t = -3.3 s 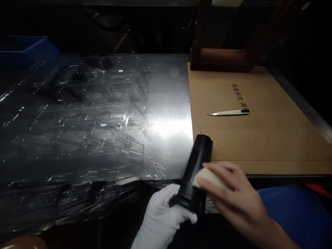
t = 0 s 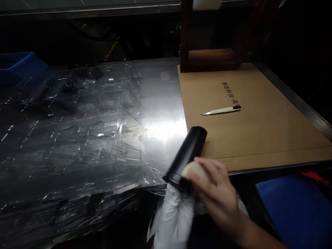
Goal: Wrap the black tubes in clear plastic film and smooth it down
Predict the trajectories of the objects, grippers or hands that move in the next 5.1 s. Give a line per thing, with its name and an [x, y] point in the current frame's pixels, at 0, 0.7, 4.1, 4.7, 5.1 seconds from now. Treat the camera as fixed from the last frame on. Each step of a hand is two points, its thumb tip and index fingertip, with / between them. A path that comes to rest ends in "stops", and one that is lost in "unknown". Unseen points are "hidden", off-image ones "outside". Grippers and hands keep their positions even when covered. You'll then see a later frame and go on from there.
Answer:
black plastic tube: [187, 158] [187, 159] hidden [184, 156] [180, 157]
cream half-round sponge: [195, 172] [201, 152] [207, 149] [228, 142] [198, 136]
right hand: [203, 174]/[192, 162] [205, 171]/[197, 158] [209, 155]/[203, 143] [229, 136]/[228, 125] [201, 136]/[194, 127]

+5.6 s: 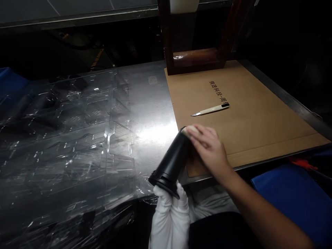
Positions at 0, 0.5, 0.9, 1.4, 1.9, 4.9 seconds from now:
black plastic tube: [172, 162] [170, 159] [169, 163] [173, 161] [174, 160] [186, 167]
cream half-round sponge: [192, 131] [216, 126] [185, 134] [191, 126] [191, 126] [197, 186]
left hand: [162, 182]/[163, 173] [162, 177]/[158, 169] [158, 186]/[165, 173] [164, 181]/[160, 171] [159, 187]/[168, 172] [179, 186]/[179, 174]
right hand: [193, 141]/[187, 131] [214, 120]/[212, 110] [187, 139]/[178, 132] [195, 125]/[189, 119] [192, 140]/[184, 131] [207, 186]/[191, 177]

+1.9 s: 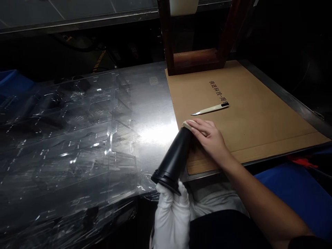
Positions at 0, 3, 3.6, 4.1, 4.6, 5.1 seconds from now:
black plastic tube: [173, 159] [185, 166] [197, 178] [202, 187] [202, 187] [205, 190]
cream half-round sponge: [190, 126] [195, 184] [236, 152] [203, 145] [200, 140] [202, 148]
left hand: [160, 185]/[168, 171] [178, 184]/[179, 172] [204, 218]/[208, 228] [201, 222]/[208, 240] stops
right hand: [190, 139]/[183, 130] [205, 184]/[189, 174] [238, 151]/[233, 141] [206, 149]/[194, 144] [208, 151]/[195, 148] [206, 152]/[193, 148]

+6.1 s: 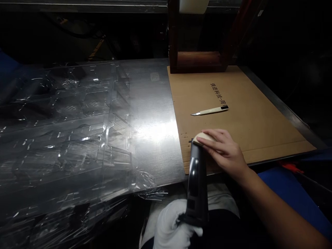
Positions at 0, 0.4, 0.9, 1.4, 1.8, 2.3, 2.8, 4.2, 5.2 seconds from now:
black plastic tube: [197, 183] [194, 181] [200, 185] [201, 187] [202, 190] [191, 179] [187, 177] [188, 175] [180, 176]
cream half-round sponge: [204, 139] [201, 137] [206, 152] [201, 139] [201, 149] [215, 130] [197, 133] [204, 155] [219, 156]
left hand: [197, 216]/[198, 236] [197, 217]/[197, 232] [205, 221]/[206, 238] [207, 222]/[210, 240] [197, 214]/[195, 194] [195, 217]/[192, 219] [186, 211]/[181, 208] [186, 210]/[183, 204] [179, 209]/[184, 194]
right hand: [207, 148]/[197, 141] [206, 150]/[196, 143] [208, 154]/[196, 147] [207, 151]/[194, 148] [205, 152]/[192, 149] [215, 131]/[212, 122] [202, 145]/[194, 138] [211, 180]/[199, 172] [221, 164]/[216, 155]

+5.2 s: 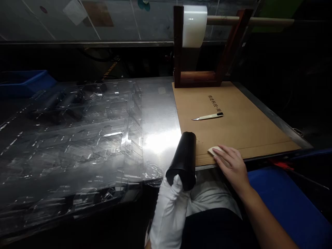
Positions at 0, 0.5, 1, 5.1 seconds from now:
black plastic tube: [183, 160] [178, 183] [162, 160] hidden
cream half-round sponge: [215, 151] [220, 155] [217, 143] [240, 120]
left hand: [182, 183]/[186, 173] [162, 202]/[164, 195] [146, 180]/[141, 179] unknown
right hand: [217, 158]/[213, 151] [222, 162]/[219, 153] [220, 145]/[215, 140] unknown

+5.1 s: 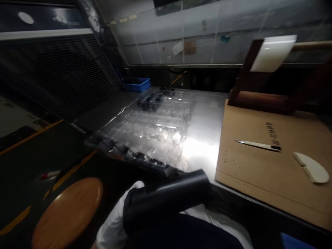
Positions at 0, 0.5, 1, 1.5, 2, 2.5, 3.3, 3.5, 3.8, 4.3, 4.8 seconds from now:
black plastic tube: hidden [225, 145] [223, 142] [236, 139] stops
cream-handled knife: [259, 145] [259, 145] [259, 145] [276, 146] stops
roll of clear plastic film: [273, 54] [273, 54] [273, 54] [273, 54] [273, 54] [273, 54] [279, 36] [279, 37] [283, 37] [311, 26] [303, 34]

